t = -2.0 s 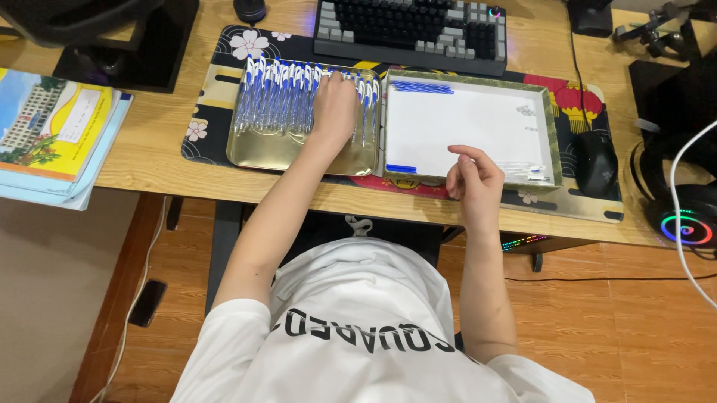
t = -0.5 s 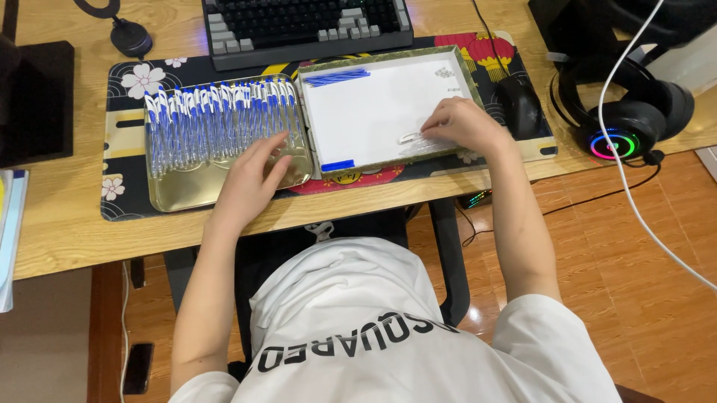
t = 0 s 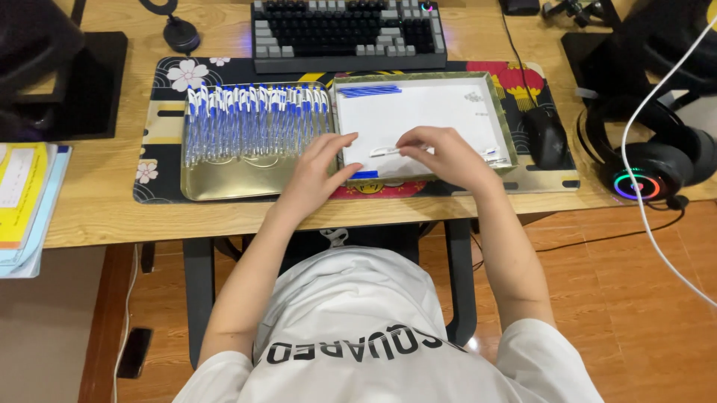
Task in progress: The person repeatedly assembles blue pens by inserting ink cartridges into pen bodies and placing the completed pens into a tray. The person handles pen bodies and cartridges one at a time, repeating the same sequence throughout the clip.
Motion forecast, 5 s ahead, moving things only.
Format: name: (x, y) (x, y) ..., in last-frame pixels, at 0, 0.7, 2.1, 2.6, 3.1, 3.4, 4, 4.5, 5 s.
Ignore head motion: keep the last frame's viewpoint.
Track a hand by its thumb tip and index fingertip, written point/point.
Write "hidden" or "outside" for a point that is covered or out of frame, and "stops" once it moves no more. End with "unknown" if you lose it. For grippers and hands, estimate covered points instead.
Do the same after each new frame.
clear pen body with white clip: (399, 151) (286, 124) (297, 141) (340, 146) (337, 148) (336, 148) (329, 145) stops
left hand: (354, 167)/(357, 136) (290, 127)/(286, 119) (308, 141)/(303, 130) (343, 152)/(341, 140) (342, 152)/(339, 138) (339, 152)/(339, 138) (337, 148)/(331, 132) stops
right hand: (401, 154)/(395, 146) (436, 102)/(439, 97) (460, 81)/(454, 63) (379, 142)/(377, 135) (359, 145)/(358, 138) (358, 143)/(356, 136) (369, 123)/(364, 111) (376, 89)/(381, 90) (380, 94)/(379, 94)

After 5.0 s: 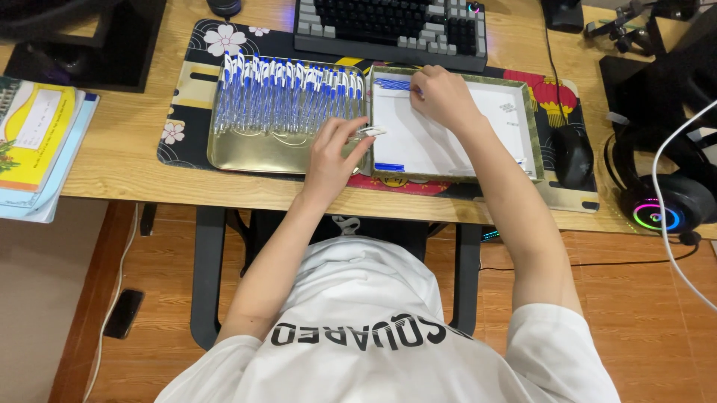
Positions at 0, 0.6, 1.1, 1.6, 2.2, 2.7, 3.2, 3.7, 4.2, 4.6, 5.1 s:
clear pen body with white clip: (363, 133) (368, 131) (369, 135) (364, 132) (366, 132) (364, 132) (363, 133) (363, 131) (358, 128) (363, 120) (397, 132)
thin blue ink cartridge: hidden (467, 73) (445, 109) (435, 110) (420, 115) (360, 133) hidden hidden hidden hidden hidden
short blue pen plunger: hidden hidden hidden hidden hidden hidden hidden (390, 155) (402, 133) (426, 119) (441, 119)
left hand: (370, 141)/(367, 119) (374, 141)/(371, 119) (377, 141)/(372, 122) (374, 139)/(366, 118) (375, 140)/(366, 118) (374, 139)/(364, 118) (374, 139)/(364, 117) (373, 138)/(365, 117) (369, 135)/(363, 121) (361, 127)/(365, 116) (386, 136)/(396, 125)
right hand: (419, 90)/(418, 90) (462, 90)/(455, 77) (450, 104)/(447, 94) (452, 103)/(461, 86) (431, 112)/(438, 100) (392, 135)/(386, 120) (398, 159)/(393, 156) (399, 158)/(397, 154) (410, 138)/(400, 127) (418, 125)/(419, 115) (434, 120)/(440, 113)

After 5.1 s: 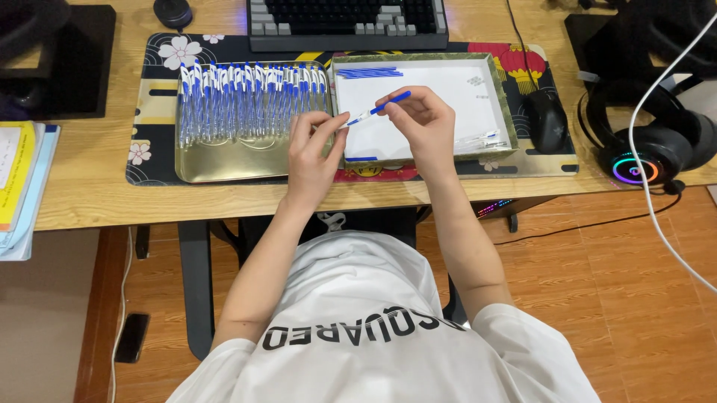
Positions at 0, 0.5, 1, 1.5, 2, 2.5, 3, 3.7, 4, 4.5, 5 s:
clear pen body with white clip: (352, 122) (353, 123) (353, 125) (350, 123) (341, 123) (339, 124) (336, 120) (346, 126) (350, 128) (346, 126) (329, 127)
short blue pen plunger: (391, 103) (388, 105) (381, 110) (369, 114) (359, 117) (357, 118) (354, 115) (369, 123) (374, 125) (364, 116) (290, 113)
left hand: (342, 128)/(349, 115) (343, 128)/(350, 116) (346, 129)/(353, 116) (341, 128)/(346, 115) (337, 132)/(340, 115) (336, 132)/(337, 119) (332, 128)/(333, 116) (341, 130)/(344, 121) (347, 131)/(341, 106) (349, 132)/(348, 112) (314, 126)/(321, 115)
right hand: (383, 105)/(388, 96) (379, 108)/(380, 98) (371, 115)/(370, 106) (374, 112)/(370, 108) (372, 115)/(366, 108) (368, 130)/(361, 114) (373, 131)/(363, 118) (375, 148)/(374, 115) (375, 153)/(383, 117) (365, 156)/(371, 119) (371, 144)/(371, 135)

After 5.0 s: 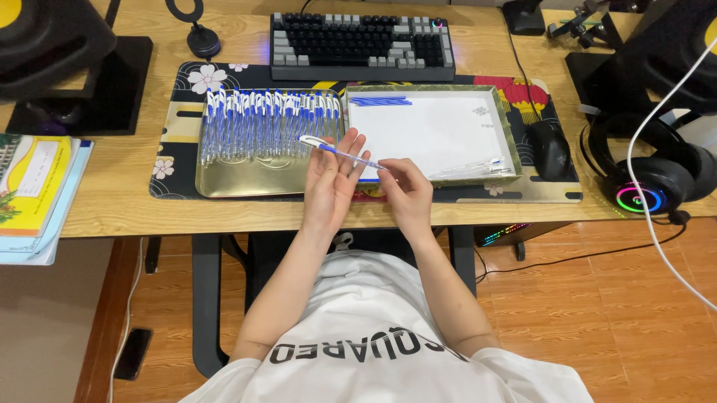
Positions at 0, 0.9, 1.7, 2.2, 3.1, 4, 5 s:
clear pen body with white clip: (341, 153) (356, 150) (367, 146) (361, 155) (275, 92) (289, 105) hidden
short blue pen plunger: (306, 140) (318, 143) (335, 136) (326, 150) (276, 72) hidden hidden
left hand: (327, 152)/(333, 143) (314, 156)/(306, 139) (336, 156)/(329, 134) (345, 156)/(349, 141) (286, 120)/(281, 110) (302, 124)/(291, 123) (294, 132)/(291, 124)
right hand: (379, 170)/(379, 162) (403, 160)/(401, 153) (407, 161)/(406, 155) (404, 162)/(403, 157) (394, 168)/(391, 156) (412, 167)/(405, 153) (476, 163)/(470, 161)

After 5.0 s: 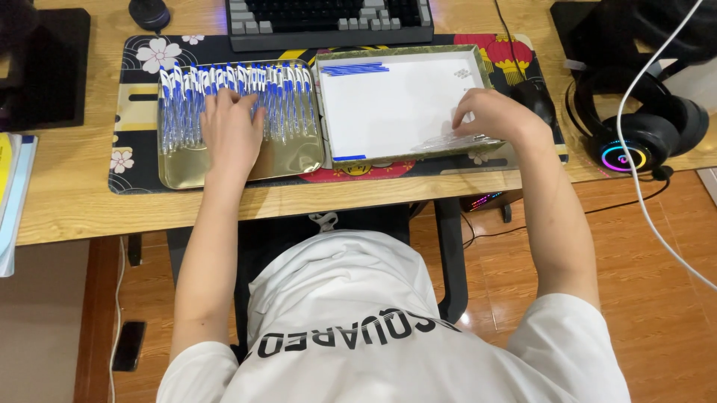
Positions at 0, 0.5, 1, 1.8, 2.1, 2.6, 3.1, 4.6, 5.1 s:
clear pen body with white clip: (459, 134) (407, 112) (325, 105) (320, 102) (321, 102) (317, 102) (324, 124) (333, 129) (324, 127)
left hand: (260, 112)/(256, 103) (323, 129)/(325, 114) (301, 130)/(302, 120) (304, 137)/(307, 112) (307, 138)/(311, 111) (310, 140)/(313, 111) (322, 144)/(326, 126) (332, 143)/(327, 130) (320, 138)/(319, 125)
right hand: (458, 134)/(453, 131) (412, 113)/(406, 108) (444, 72)/(447, 69) (456, 76)/(460, 77) (453, 74)/(457, 72) (452, 68)/(452, 62) (391, 103)/(388, 96) (357, 112)/(356, 92) (363, 70)/(365, 73)

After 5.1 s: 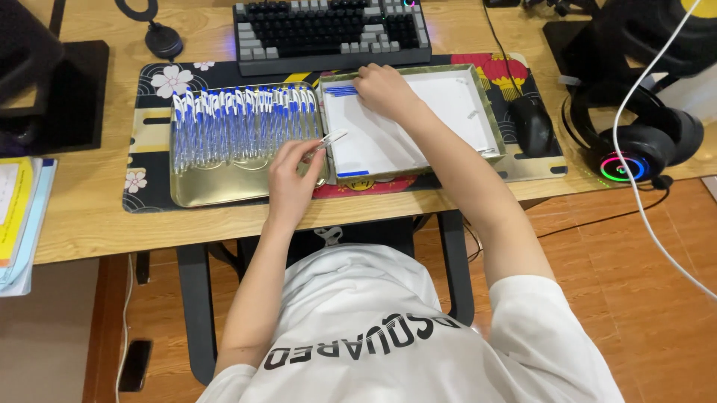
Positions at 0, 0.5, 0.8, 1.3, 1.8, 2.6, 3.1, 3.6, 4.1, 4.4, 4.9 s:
clear pen body with white clip: (326, 142) (321, 140) (319, 141) (311, 142) (312, 142) stops
thin blue ink cartridge: hidden (342, 91) (371, 89) (368, 101) (373, 105) (364, 113) (305, 148) hidden hidden hidden hidden
short blue pen plunger: hidden hidden hidden hidden hidden hidden hidden (350, 170) (343, 157) (346, 128) (353, 118)
left hand: (322, 153)/(321, 141) (318, 154)/(316, 142) (315, 155)/(311, 138) (311, 152)/(300, 136) (313, 154)/(297, 133) (314, 154)/(300, 135) (313, 153)/(302, 137) (314, 153)/(303, 136) (314, 154)/(309, 145) stops
right hand: (364, 88)/(365, 90) (366, 85)/(363, 86) (373, 94)/(361, 59) (371, 105)/(364, 98) (374, 105)/(365, 104) (361, 115)/(354, 119) (354, 173)/(350, 163) (351, 172)/(349, 167) (348, 161)/(345, 156) (348, 132)/(339, 124) (356, 110)/(352, 105)

